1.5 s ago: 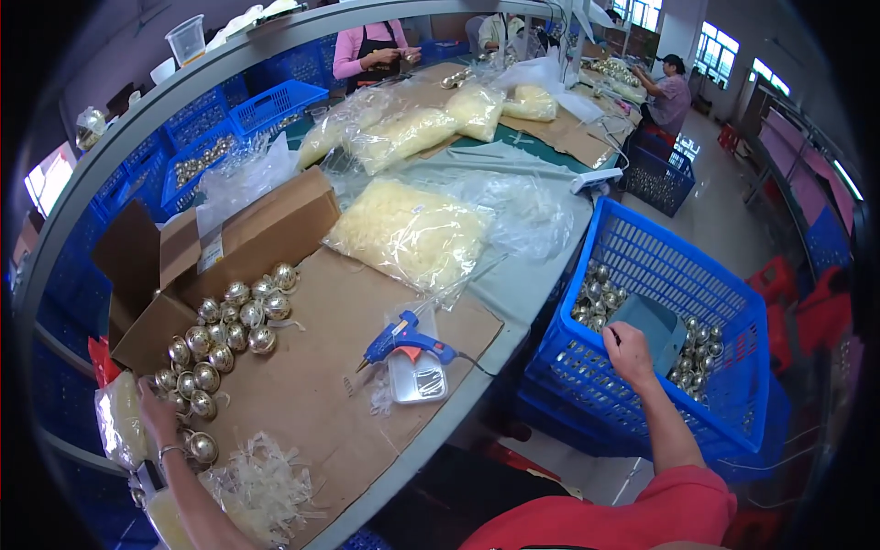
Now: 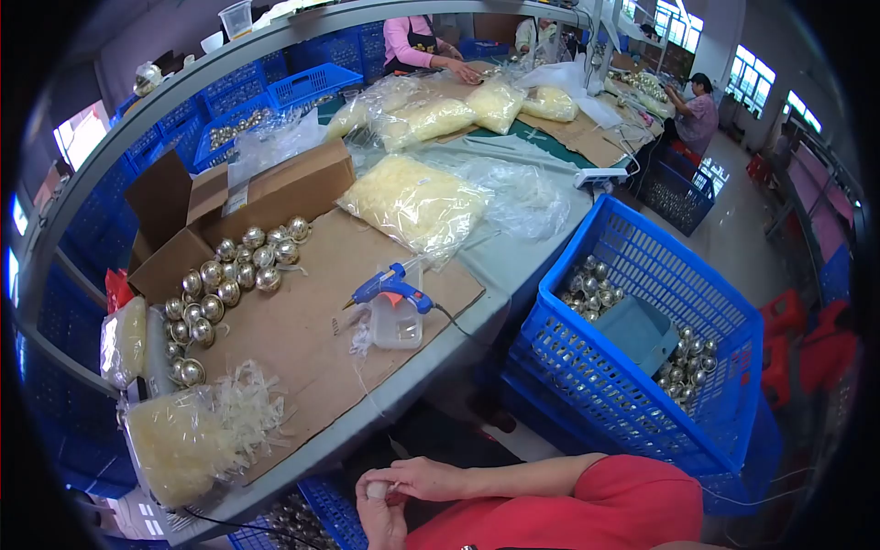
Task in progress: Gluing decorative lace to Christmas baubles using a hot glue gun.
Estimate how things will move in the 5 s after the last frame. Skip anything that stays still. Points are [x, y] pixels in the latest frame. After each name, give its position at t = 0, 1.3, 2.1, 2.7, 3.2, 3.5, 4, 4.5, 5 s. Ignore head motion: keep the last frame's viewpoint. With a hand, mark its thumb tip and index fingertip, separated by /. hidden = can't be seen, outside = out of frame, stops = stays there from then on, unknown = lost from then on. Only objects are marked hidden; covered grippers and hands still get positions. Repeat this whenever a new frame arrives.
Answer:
blue hot glue gun: [389, 286] [389, 286] [389, 286] [389, 286] [389, 286] [389, 286] [389, 286] [383, 287] [411, 285]
shiny gold bauble: [378, 489] [380, 466] [397, 474] [395, 469] [391, 467] [394, 461] [383, 466] [357, 471] [348, 478]
left hand: [379, 479]/[372, 471] [341, 465]/[372, 445] [393, 472]/[395, 454] [408, 471]/[398, 448] [399, 472]/[360, 445] [387, 457]/[363, 436] [367, 456]/[336, 438] [350, 464]/[304, 444] [309, 474]/[296, 452]
right hand: [390, 490]/[367, 474] [401, 479]/[387, 472] [405, 444]/[399, 441] [410, 460]/[406, 459] [407, 462]/[404, 460] [405, 460]/[402, 459] [392, 470]/[386, 464] [414, 301]/[433, 284] [430, 320]/[439, 299]

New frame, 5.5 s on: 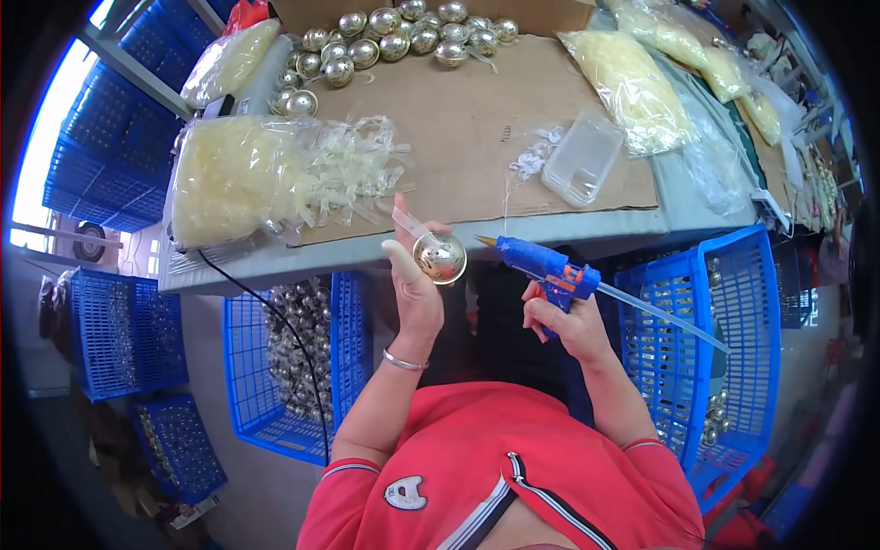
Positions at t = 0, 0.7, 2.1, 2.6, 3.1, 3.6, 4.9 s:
blue hot glue gun: [547, 269] [524, 275] [602, 133] stops
shiny gold bauble: [439, 257] [445, 253] [380, 264] [377, 264] [374, 247] [414, 238] [305, 329]
sheer cream ribbon bow: hidden hidden hidden hidden [428, 131] [425, 248] [307, 326]
left hand: [381, 241]/[394, 198] [394, 239]/[402, 199] [315, 247]/[336, 210] [317, 252]/[335, 222] [315, 232]/[337, 201] [385, 220]/[392, 180] [309, 319]/[304, 310]
right hand: [531, 304]/[529, 295] [508, 306]/[506, 290] [608, 158]/[616, 158] [418, 151]/[423, 148] [455, 134]/[454, 135] [440, 233]/[442, 234] [477, 93]/[488, 83]

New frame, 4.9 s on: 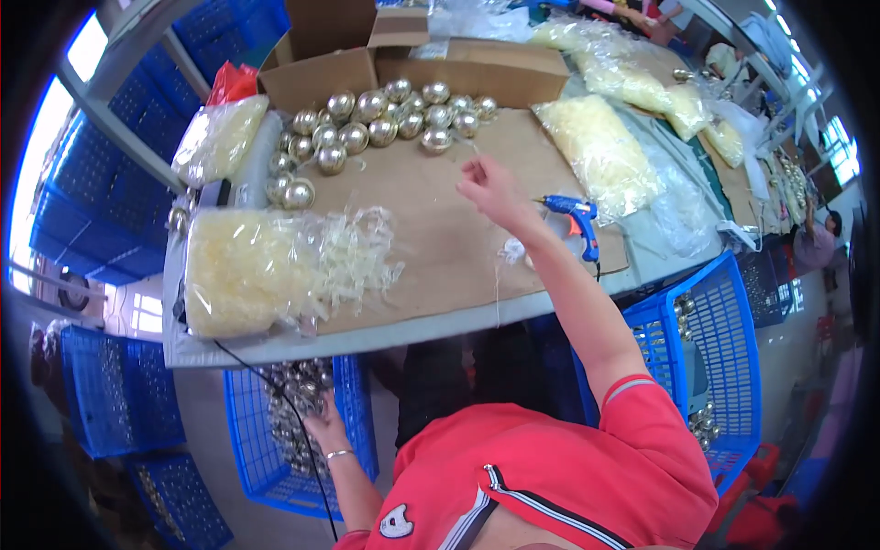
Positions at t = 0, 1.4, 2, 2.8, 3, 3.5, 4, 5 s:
blue hot glue gun: [575, 212] [575, 212] [575, 212] [575, 212] [575, 212] [575, 212] [594, 231] [494, 347]
shiny gold bauble: [436, 140] [451, 346] [455, 355] [457, 359] [456, 359] [436, 354] [430, 358] [422, 352]
left hand: [314, 396]/[307, 387] [449, 338]/[458, 324] [438, 347]/[443, 333] [445, 353]/[417, 316] [445, 349]/[415, 314] [456, 350]/[397, 308] [393, 348]/[385, 312] [380, 346]/[374, 309]
right hand: [458, 189]/[466, 175] [487, 306]/[474, 309] [489, 332]/[488, 328] [474, 357]/[473, 351] [471, 358]/[471, 351] [591, 241]/[600, 238] [587, 277]/[585, 255] [492, 369]/[491, 363]

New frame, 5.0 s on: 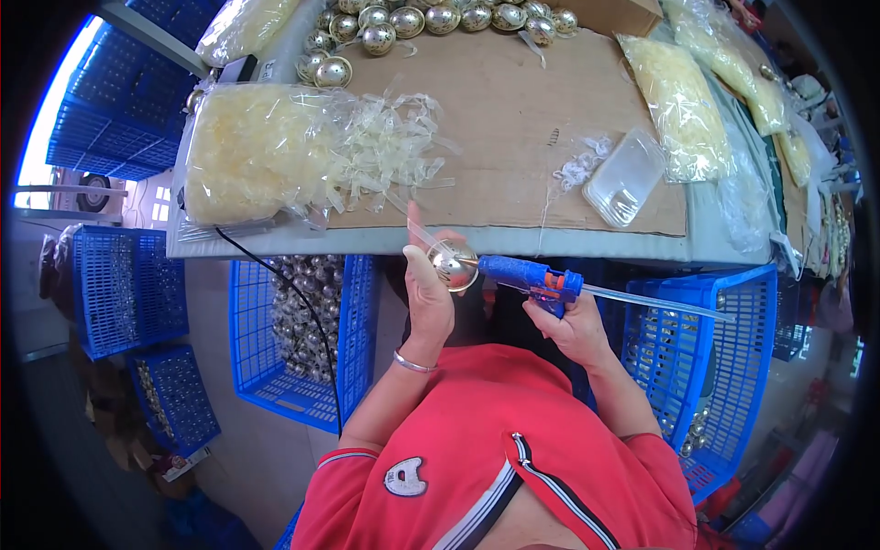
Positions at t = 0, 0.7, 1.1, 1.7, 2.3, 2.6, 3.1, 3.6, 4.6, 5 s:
blue hot glue gun: [535, 279] [595, 215] [635, 151] stops
shiny gold bauble: [451, 264] [428, 264] [413, 280] [406, 283] [410, 281] [441, 271] [460, 280] [454, 284] hidden hidden
shiny gold bauble: [539, 30] [539, 30] [539, 30] [539, 30] [539, 30] [539, 30] [539, 30] [539, 30] [490, 54] [456, 275]
sheer cream ribbon bow: hidden hidden hidden [456, 189] [467, 203] [473, 309] [473, 290] [462, 290] hidden hidden
left hand: [404, 247]/[406, 204] [366, 252]/[378, 209] [356, 270]/[365, 230] [352, 273]/[362, 235] [358, 274]/[367, 233] [389, 272]/[402, 215] [454, 263]/[429, 221] [440, 267]/[425, 230] [393, 264]/[408, 249] [437, 238]/[465, 227]
right hand: [525, 304]/[525, 296] [594, 255]/[594, 232] [647, 171]/[655, 165] [478, 201]/[484, 190] [485, 197]/[490, 194] [490, 291]/[494, 291] [484, 272]/[488, 273] [475, 273]/[478, 274] [485, 73]/[490, 52] [466, 305]/[461, 246]

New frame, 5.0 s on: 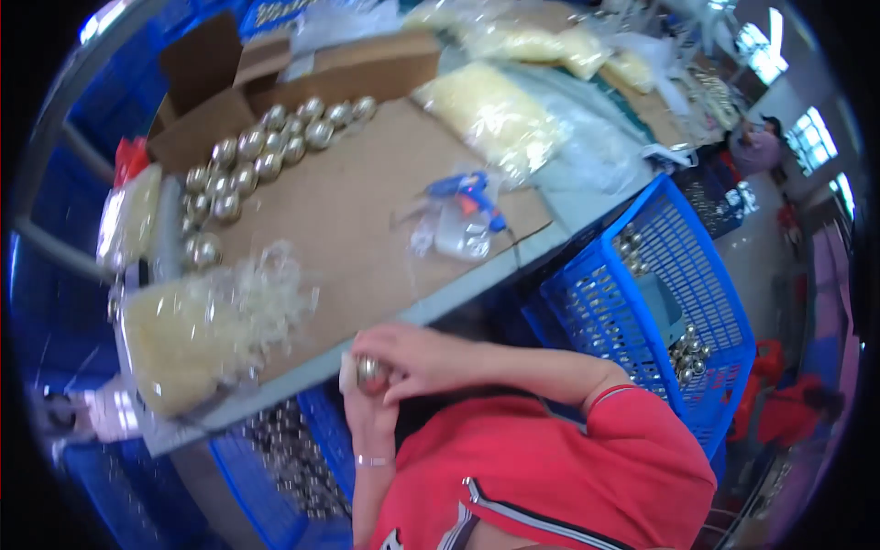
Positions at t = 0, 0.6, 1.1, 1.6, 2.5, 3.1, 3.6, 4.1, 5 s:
blue hot glue gun: [466, 191] [466, 191] [466, 191] [466, 191] [466, 191] [477, 188] [456, 329] [433, 348] [477, 216]
shiny gold bauble: [373, 373] [381, 363] [415, 365] [413, 364] [413, 354] [387, 373] [367, 373] [366, 371] [357, 388]
left hand: [342, 352]/[362, 331] [347, 355]/[368, 338] [397, 360]/[410, 337] [410, 363]/[409, 341] [416, 345]/[362, 319] [370, 363]/[336, 338] [314, 382]/[313, 341] [316, 379]/[313, 339] [301, 398]/[301, 361]
right hand: [390, 393]/[359, 350] [428, 326]/[422, 325] [422, 327]/[418, 325] [429, 344]/[425, 340] [454, 319]/[456, 318] [498, 208]/[507, 206] [463, 361]/[453, 355] [439, 372]/[442, 370] [489, 248]/[484, 239]

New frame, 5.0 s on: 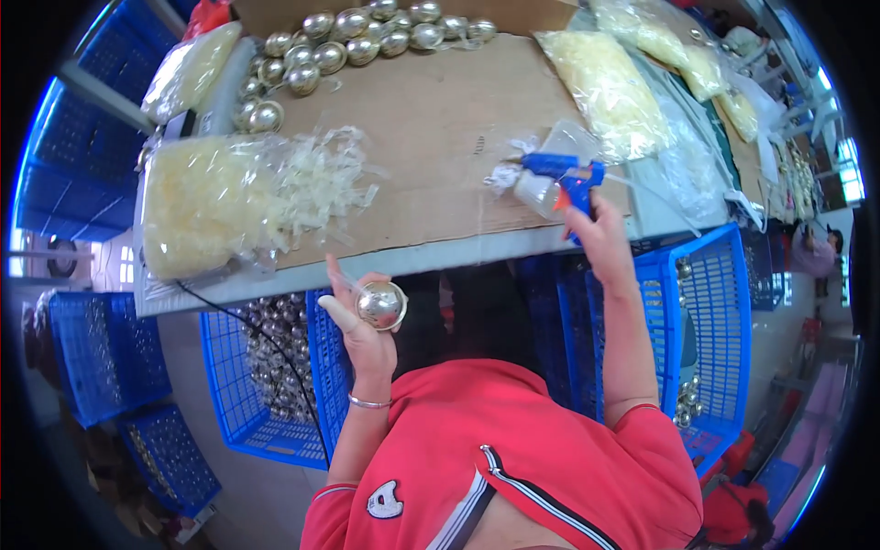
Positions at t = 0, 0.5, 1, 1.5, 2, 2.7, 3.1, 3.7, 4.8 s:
blue hot glue gun: [567, 175] [557, 146] stops
shiny gold bauble: [381, 304] [367, 325] [366, 323] [364, 324] [361, 323] [382, 294] [387, 291] [365, 331] hidden
sheer cream ribbon bow: hidden hidden hidden [364, 170] [352, 156] [395, 302] [394, 295] [366, 326] hidden
left hand: [318, 297]/[330, 258] [310, 322]/[324, 282] [310, 319]/[322, 281] [307, 321]/[320, 283] [305, 320]/[314, 281] [325, 299]/[339, 245] [374, 280]/[340, 246] [343, 318]/[334, 288] [327, 319]/[343, 300]
right hand: [567, 211]/[564, 200] [439, 197]/[441, 191] [412, 202]/[412, 199] [366, 167]/[371, 166] [360, 154]/[361, 153] [400, 276]/[403, 276] [405, 270]/[408, 271] [387, 299]/[394, 300] [423, 43]/[425, 29]

